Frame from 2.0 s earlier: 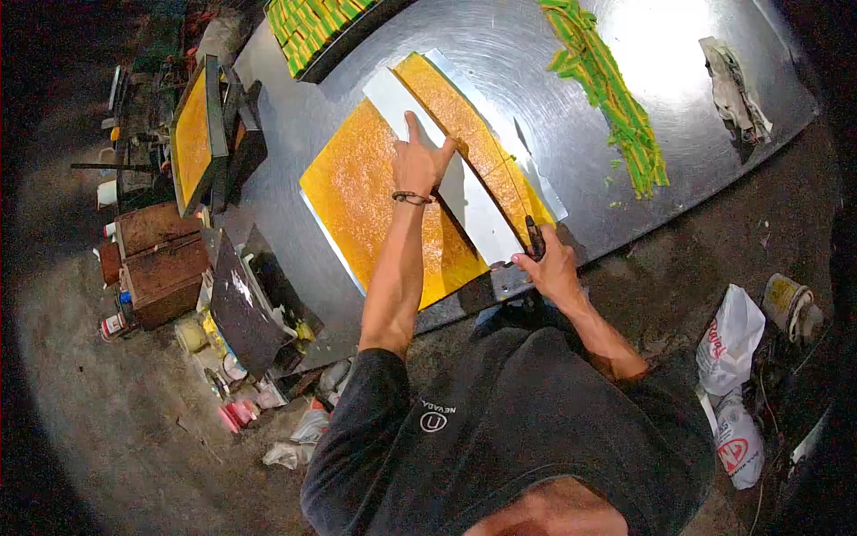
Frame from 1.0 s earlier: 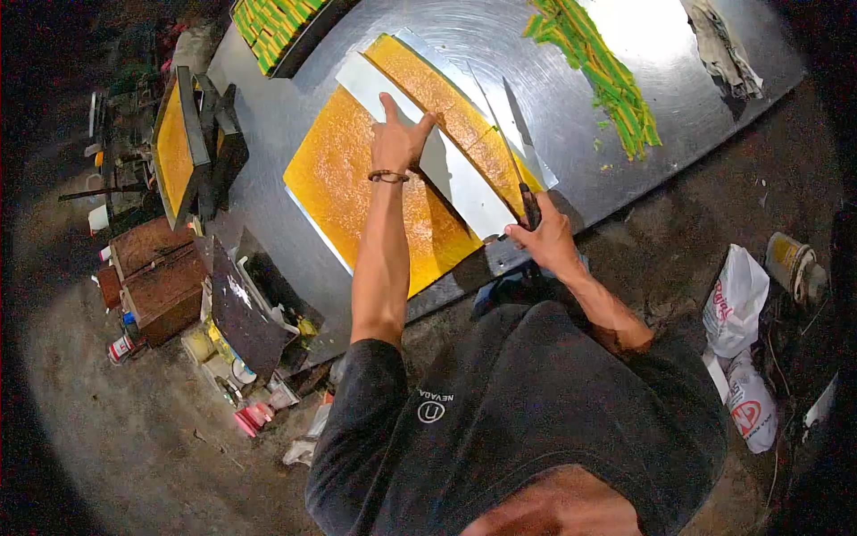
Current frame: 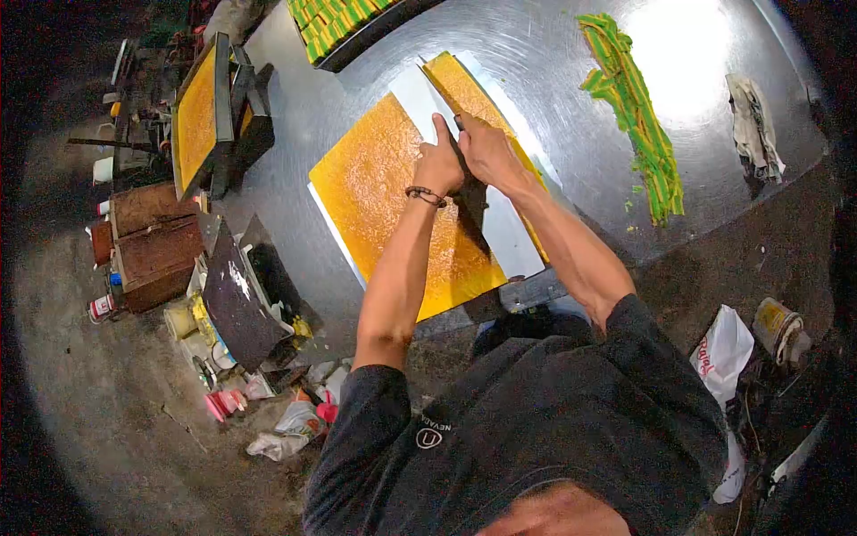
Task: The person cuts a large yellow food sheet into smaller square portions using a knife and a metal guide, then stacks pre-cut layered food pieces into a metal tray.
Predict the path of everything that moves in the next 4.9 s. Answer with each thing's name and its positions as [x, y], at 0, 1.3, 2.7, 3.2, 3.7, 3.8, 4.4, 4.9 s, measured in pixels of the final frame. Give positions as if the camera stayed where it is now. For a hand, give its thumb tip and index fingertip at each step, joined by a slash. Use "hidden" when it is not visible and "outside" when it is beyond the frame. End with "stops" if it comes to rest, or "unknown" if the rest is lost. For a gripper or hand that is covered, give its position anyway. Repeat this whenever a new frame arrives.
long kitchen knife with dark handle: [443, 102] [470, 135] [536, 246] [560, 299] [598, 338] [619, 336] [719, 132] [730, 122]
long white metal cutting guide: [469, 174] [470, 171] [474, 177] [476, 180] [475, 173] [477, 174] [615, 192] [705, 138]
left hand: [463, 144]/[434, 117] [482, 185]/[434, 118] [482, 181]/[433, 117] [482, 180]/[433, 117] [498, 178]/[444, 125] [496, 172]/[436, 130] [640, 210]/[583, 147] [735, 156]/[699, 110]
right hand: [464, 134]/[463, 122] [493, 170]/[491, 159] [560, 297]/[560, 270] [575, 344]/[580, 321] [601, 397]/[610, 377] [608, 391]/[620, 370] [726, 184]/[732, 173] [732, 191]/[741, 166]

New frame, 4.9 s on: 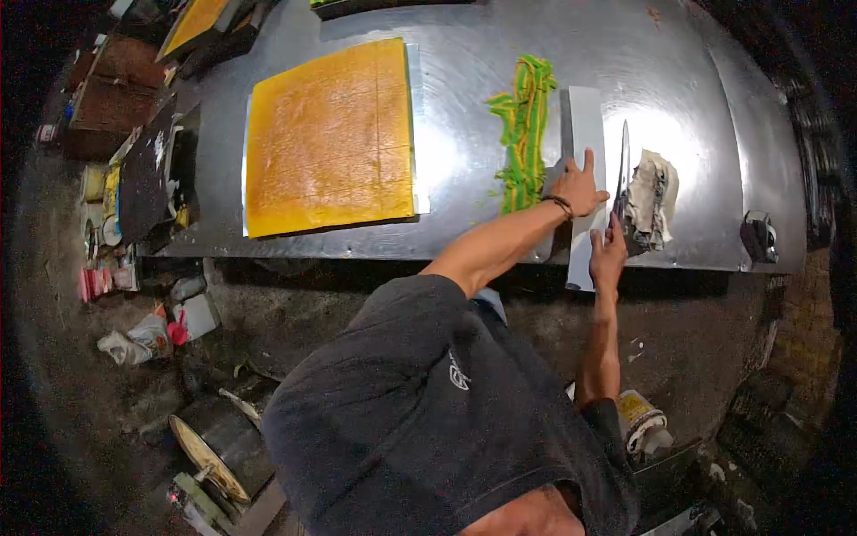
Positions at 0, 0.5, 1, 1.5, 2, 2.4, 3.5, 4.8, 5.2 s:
long kitchen knife with dark handle: [623, 181] [628, 194] [633, 207] stops
long white metal cutting guide: [587, 181] [612, 175] stops
bunch of green and yellow cake trimmings: [525, 134] [525, 134] [525, 138] [517, 145] [506, 155] [430, 239] [325, 461] stops
dirty white cloth: [652, 198] [652, 198] [652, 198] [652, 198] [652, 198] [652, 198] [652, 198] [577, 33] [486, 34]
left hand: [606, 197]/[585, 150] [506, 236]/[483, 193] [519, 224]/[469, 213] [533, 169]/[493, 175] [500, 172]/[485, 162] [417, 294]/[411, 274] [349, 434]/[335, 424] [608, 244]/[579, 206] [472, 337]/[445, 341]
right hand: [595, 231]/[614, 214] [558, 135]/[561, 119] [554, 68]/[560, 55] [516, 102]/[497, 91] [505, 160]/[489, 159] [416, 285]/[405, 284] [315, 435]/[320, 439] [588, 35]/[583, 11] [477, 42]/[468, 29]

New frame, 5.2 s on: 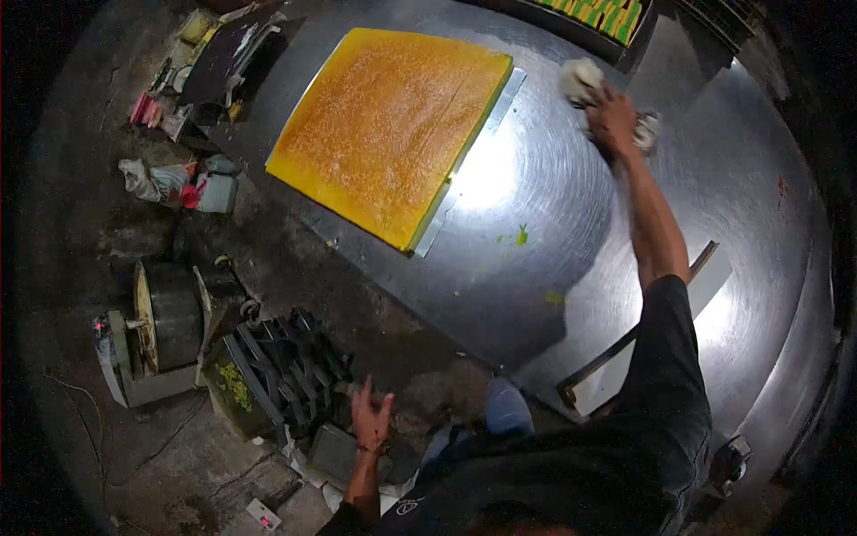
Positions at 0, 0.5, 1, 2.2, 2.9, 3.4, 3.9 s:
long kitchen knife with dark handle: [635, 376] [635, 376] [635, 376] [635, 376] [635, 376] [488, 422] [341, 510]
long white metal cutting guide: [632, 351] [632, 351] [632, 351] [632, 351] [675, 327] [504, 370] [323, 487]
dirty white cloth: [605, 105] [378, 346] [469, 323] [438, 414] [743, 401] [601, 340] [704, 259]
left hand: [392, 393]/[370, 377] [356, 424]/[347, 417] [355, 476]/[357, 469] [358, 456]/[349, 447] [614, 411]/[643, 367] [495, 504]/[476, 470] outside/[362, 527]
right hand: [591, 108]/[589, 88] [375, 354]/[367, 336] [467, 334]/[469, 325] [443, 426]/[431, 417] [743, 394]/[756, 392] [613, 356]/[599, 358] [682, 248]/[690, 237]

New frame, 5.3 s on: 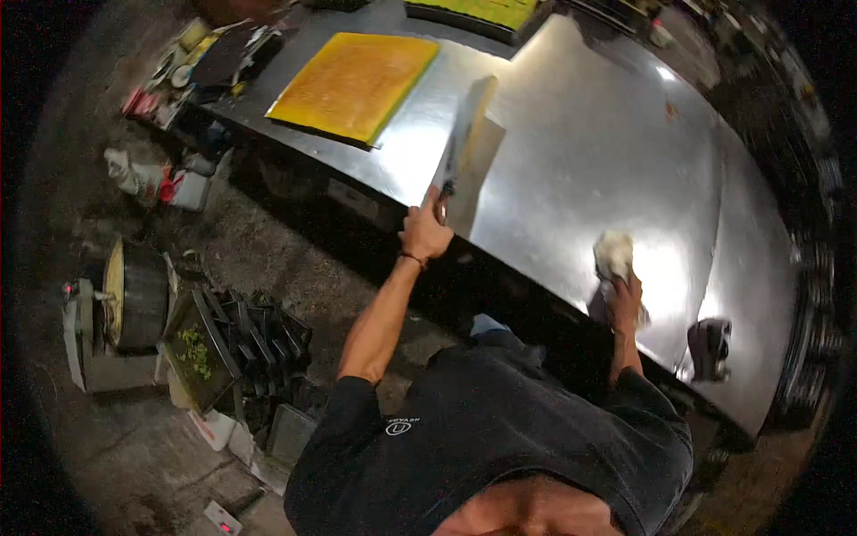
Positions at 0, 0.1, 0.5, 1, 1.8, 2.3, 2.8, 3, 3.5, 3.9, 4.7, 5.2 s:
long kitchen knife with dark handle: [453, 163] [462, 154] [519, 158] [330, 127] [273, 75] [279, 87] stops
long white metal cutting guide: [462, 147] [458, 142] [512, 136] [323, 108] [269, 67] [277, 68] [271, 75] stops
dirty white cloth: [617, 272] [653, 282] [656, 233] [676, 229] [424, 104] [468, 145] [622, 208] hidden hidden hidden [647, 241] [647, 241]
square grey metal baking tray: [291, 437] [291, 437] [291, 437] [291, 437] [291, 437] [291, 437] [291, 437] [291, 437] [291, 437] [277, 455] [214, 475] [216, 187]
left hand: [443, 228]/[433, 189] [447, 211]/[436, 178] [497, 184]/[488, 160] [326, 173]/[311, 144] [262, 100]/[258, 87] [262, 103]/[254, 87] [248, 242]/[243, 247] [283, 337]/[283, 346] [369, 411]/[367, 416] [320, 419]/[330, 416] [253, 448]/[257, 445] [224, 308]/[229, 307]
right hand: [621, 288]/[628, 270] [643, 292]/[655, 284] [662, 233]/[671, 216] [672, 219]/[682, 216] [398, 71]/[418, 72] [454, 130]/[471, 118] [603, 193]/[611, 177] [609, 169]/[611, 158] [270, 242]/[268, 232] [334, 311]/[324, 305] [310, 333]/[309, 329] [287, 223]/[312, 186]

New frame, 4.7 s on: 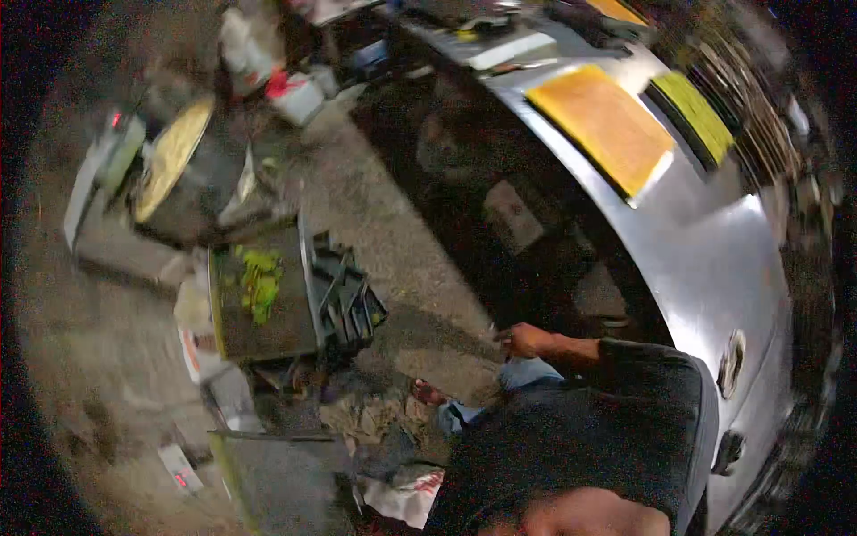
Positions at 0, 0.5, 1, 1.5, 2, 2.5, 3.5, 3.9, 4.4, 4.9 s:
square grey metal baking tray: [281, 485] [603, 170] [697, 256] [693, 242] stops
green and yellow layered cake square: hidden hidden hidden hidden [633, 179] [637, 172] [638, 177] [637, 175] [640, 173] [670, 211]
green and yellow layered cake square: hidden hidden hidden hidden [619, 156] [619, 156] [619, 155] [628, 170] [631, 170] [662, 209]
left hand: [330, 448]/[329, 442] [513, 298]/[509, 298] [674, 276]/[672, 281] [554, 180]/[551, 187] [538, 118]/[539, 111] [606, 130]/[607, 135] [620, 153]/[621, 151] [617, 171]/[630, 157] [617, 166]/[627, 151] [643, 197]/[653, 187]
right hand: [502, 346]/[495, 340] [670, 266]/[667, 237] [712, 335]/[714, 330] [682, 239]/[686, 232] [633, 181]/[649, 190] [639, 176]/[659, 187] [632, 177]/[647, 187] [630, 183]/[647, 185] [631, 163]/[642, 176] [666, 201]/[671, 214]

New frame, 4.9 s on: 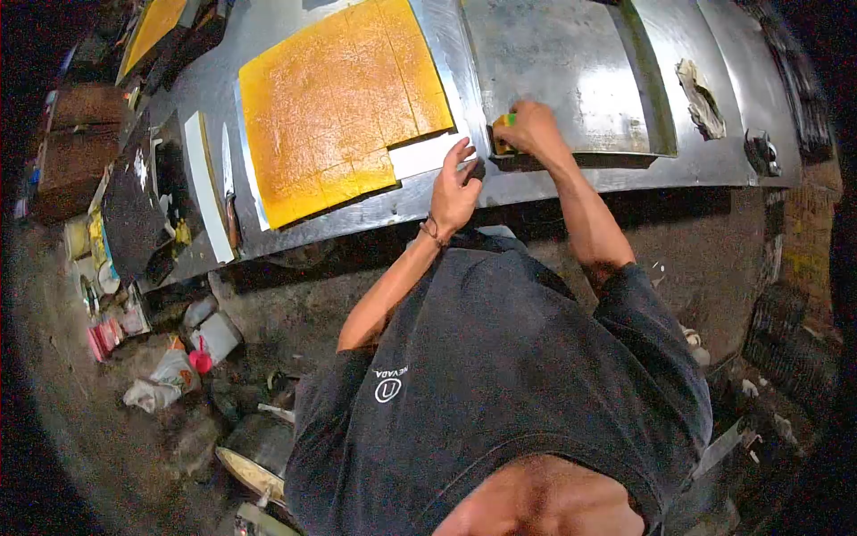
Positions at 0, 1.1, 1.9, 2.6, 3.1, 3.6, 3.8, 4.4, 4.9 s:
green and yellow layered cake square: [431, 114] [425, 115] [335, 152] [412, 137] [424, 138] [556, 120] [541, 130] stops
green and yellow layered cake square: [398, 127] [398, 127] [398, 129] [432, 137] [440, 149] [571, 120] [558, 129] stops
left hand: [474, 181]/[465, 138] [352, 181]/[346, 145] [301, 142]/[327, 131] [404, 132]/[415, 135] [377, 132]/[387, 124] [552, 79]/[542, 79] [561, 92]/[540, 104] [544, 102]/[535, 102] [303, 128]/[339, 130]
right hand: [495, 124]/[514, 117] [429, 114]/[453, 92] [395, 126]/[420, 115] [422, 141]/[448, 120] [418, 130]/[447, 98] [552, 124]/[584, 103] [558, 130]/[573, 106] [552, 109]/[558, 89] [419, 80]/[437, 69]

